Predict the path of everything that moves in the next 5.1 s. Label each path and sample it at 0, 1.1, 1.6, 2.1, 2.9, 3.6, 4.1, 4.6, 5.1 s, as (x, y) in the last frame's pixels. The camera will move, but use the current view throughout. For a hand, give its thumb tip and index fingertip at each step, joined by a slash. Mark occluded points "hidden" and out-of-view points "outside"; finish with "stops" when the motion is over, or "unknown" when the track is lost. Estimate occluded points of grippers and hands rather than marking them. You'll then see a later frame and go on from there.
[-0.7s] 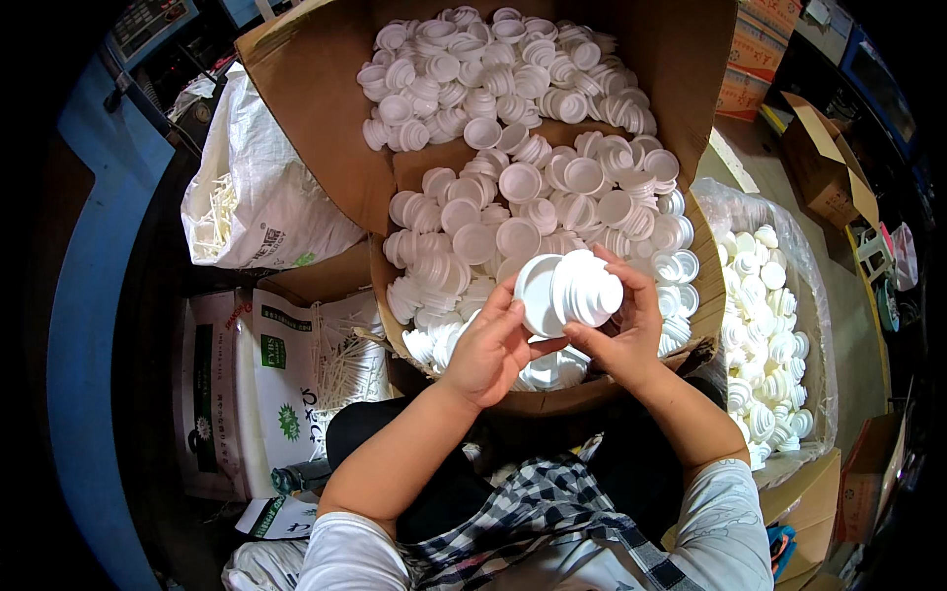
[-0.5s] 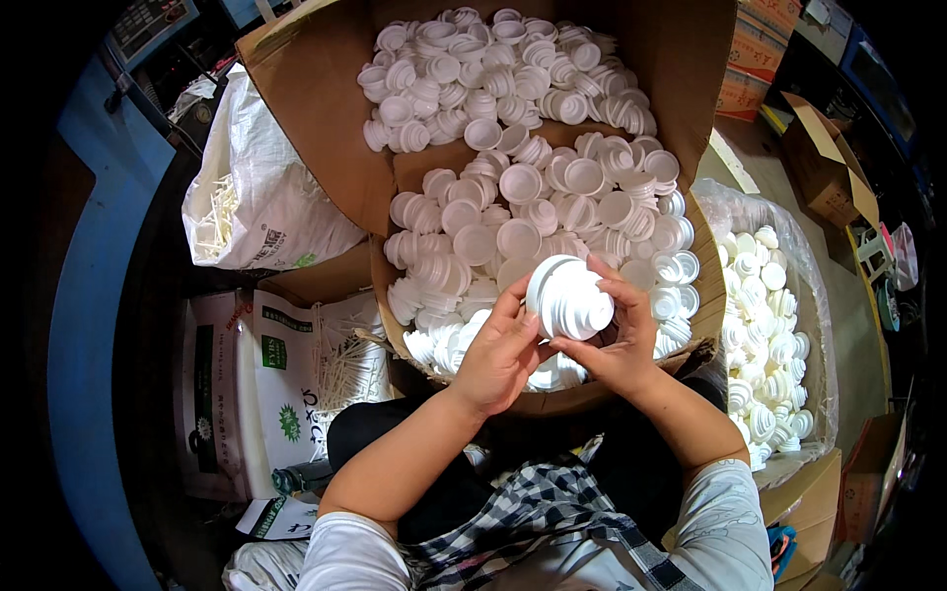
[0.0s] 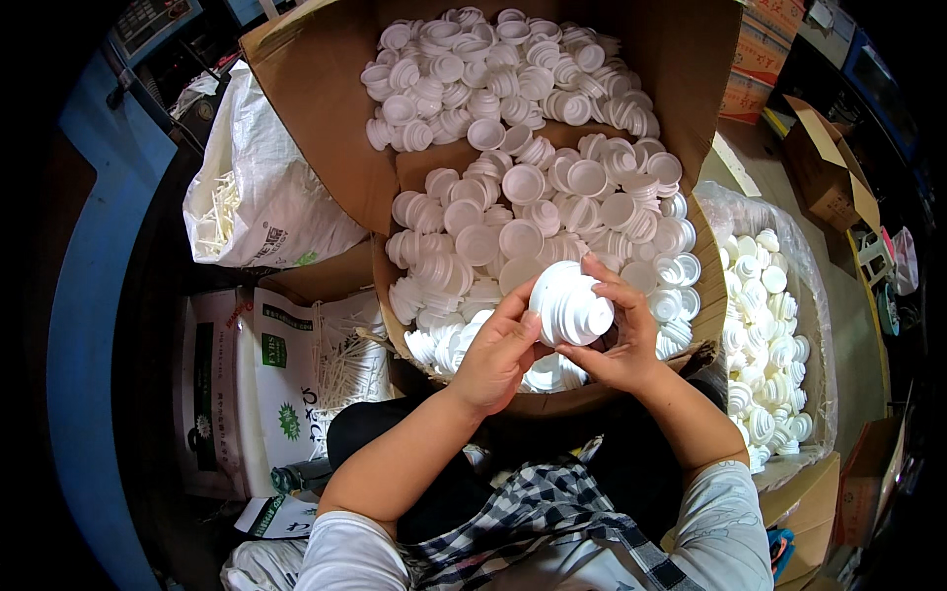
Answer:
white round plastic lid: (558, 300) (535, 318) (744, 251) hidden hidden hidden hidden hidden hidden
white stepped plastic cap: (576, 307) (542, 320) (744, 250) hidden hidden hidden hidden hidden hidden
white round plastic lid: hidden hidden hidden (527, 277) (484, 258) (530, 294) (541, 298) (548, 317) (552, 318)
white stepped plastic cap: hidden hidden hidden hidden (583, 270) (586, 277) (595, 281) (587, 304) (568, 318)
left hand: (537, 311)/(552, 277) (543, 333)/(530, 303) (498, 296)/(488, 283) (519, 297)/(511, 286) (477, 268)/(456, 241) (478, 274)/(533, 269) (493, 284)/(533, 269) (505, 290)/(552, 296) (515, 290)/(563, 294)
right hand: (561, 350)/(595, 286) (561, 287)/(548, 298) (742, 256)/(735, 253) (726, 241)/(741, 240) (589, 268)/(596, 268) (603, 279)/(589, 249) (627, 278)/(604, 250) (583, 344)/(603, 301) (555, 360)/(582, 323)

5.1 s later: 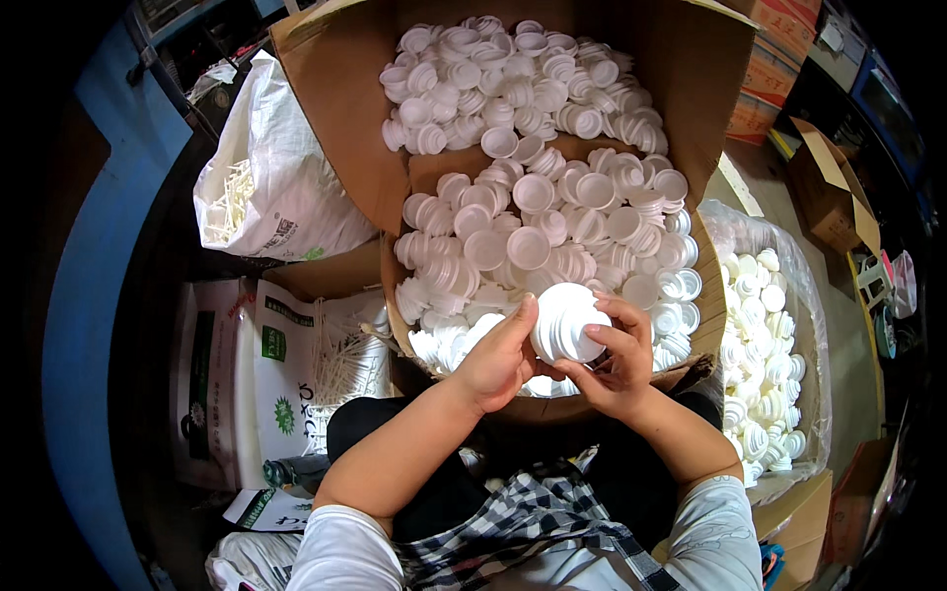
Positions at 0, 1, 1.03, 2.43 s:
left hand: (523, 295)/(569, 301) (582, 360)/(575, 318) (583, 360)/(575, 319) (390, 468)/(418, 444)
right hand: (559, 364)/(588, 328) (602, 302)/(578, 310) (602, 302)/(579, 311) (657, 451)/(665, 423)

